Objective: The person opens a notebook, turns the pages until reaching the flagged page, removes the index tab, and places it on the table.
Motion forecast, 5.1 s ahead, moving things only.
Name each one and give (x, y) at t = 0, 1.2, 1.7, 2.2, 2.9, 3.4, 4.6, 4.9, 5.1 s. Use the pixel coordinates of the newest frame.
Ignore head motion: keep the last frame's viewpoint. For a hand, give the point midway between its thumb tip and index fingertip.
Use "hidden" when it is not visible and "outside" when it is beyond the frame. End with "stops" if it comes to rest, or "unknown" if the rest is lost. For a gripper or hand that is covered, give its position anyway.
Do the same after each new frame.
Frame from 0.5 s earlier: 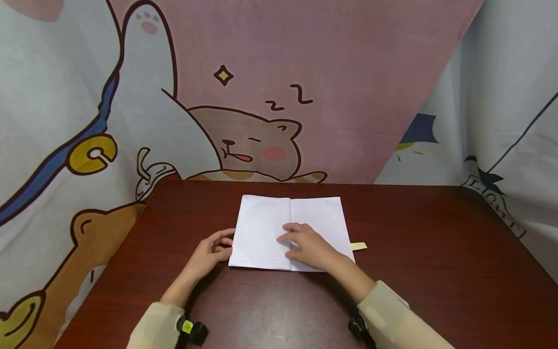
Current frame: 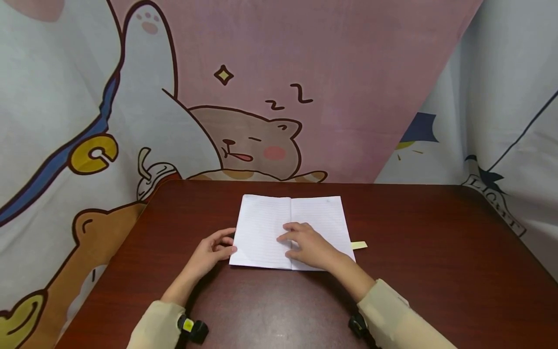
right hand: (288, 248) (316, 234) (330, 229) (339, 224) (340, 223) (341, 225) (345, 230) (346, 225) (349, 221)

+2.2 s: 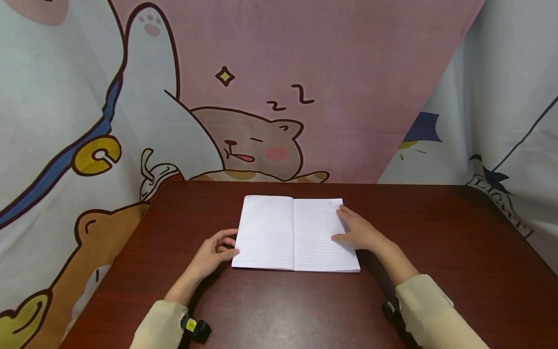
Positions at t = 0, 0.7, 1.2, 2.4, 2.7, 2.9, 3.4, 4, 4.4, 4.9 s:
right hand: (341, 225) (342, 223) (343, 226) (347, 231) (348, 226) (351, 222) (353, 224) (354, 225) (354, 222) (338, 224)

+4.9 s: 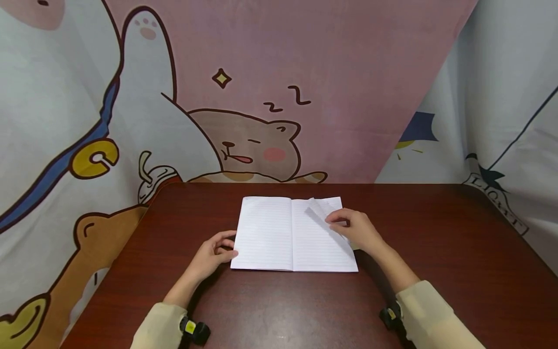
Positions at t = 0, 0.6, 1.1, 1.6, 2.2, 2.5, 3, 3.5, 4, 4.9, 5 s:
right hand: (336, 224) (322, 229) (309, 232) (301, 232) (291, 238) (288, 238) (289, 239) (309, 231) (333, 222) (342, 216) (341, 216)

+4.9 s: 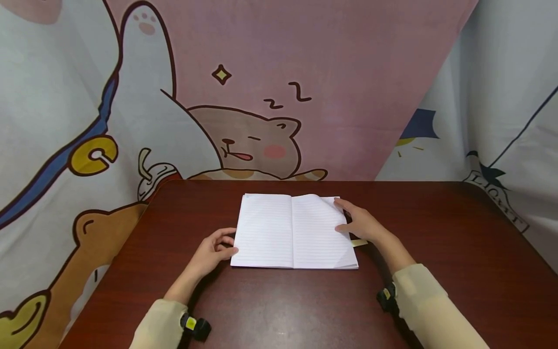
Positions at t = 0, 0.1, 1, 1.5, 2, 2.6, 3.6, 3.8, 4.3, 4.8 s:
right hand: (342, 214) (341, 214) (342, 217) (345, 210) (330, 219) (321, 225) (305, 226) (301, 226) (295, 228) (286, 230)

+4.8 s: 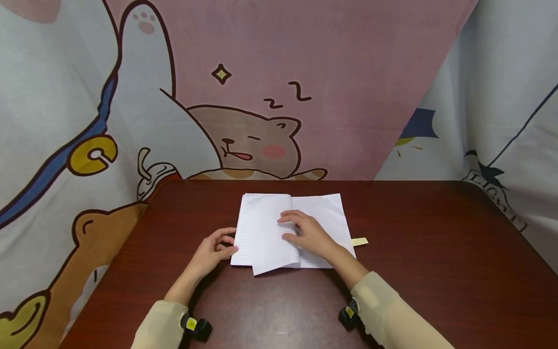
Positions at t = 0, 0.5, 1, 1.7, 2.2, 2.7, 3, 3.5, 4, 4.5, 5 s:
right hand: (286, 230) (280, 237) (280, 238) (303, 229) (318, 224) (335, 217) (342, 211) (341, 214) (343, 220) (342, 211) (351, 203)

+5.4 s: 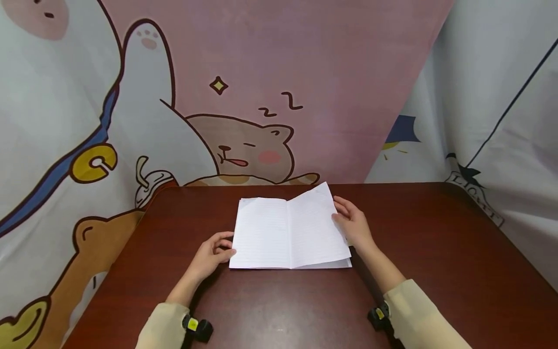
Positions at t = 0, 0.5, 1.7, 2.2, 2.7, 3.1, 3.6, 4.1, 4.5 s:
left hand: (240, 243) (240, 243) (240, 241) (241, 241) (241, 245) (240, 245) (236, 245) (260, 230) (296, 230)
right hand: (340, 206) (328, 208) (288, 236) (275, 238) (281, 236) (307, 227) (336, 225) (351, 233) (351, 235)

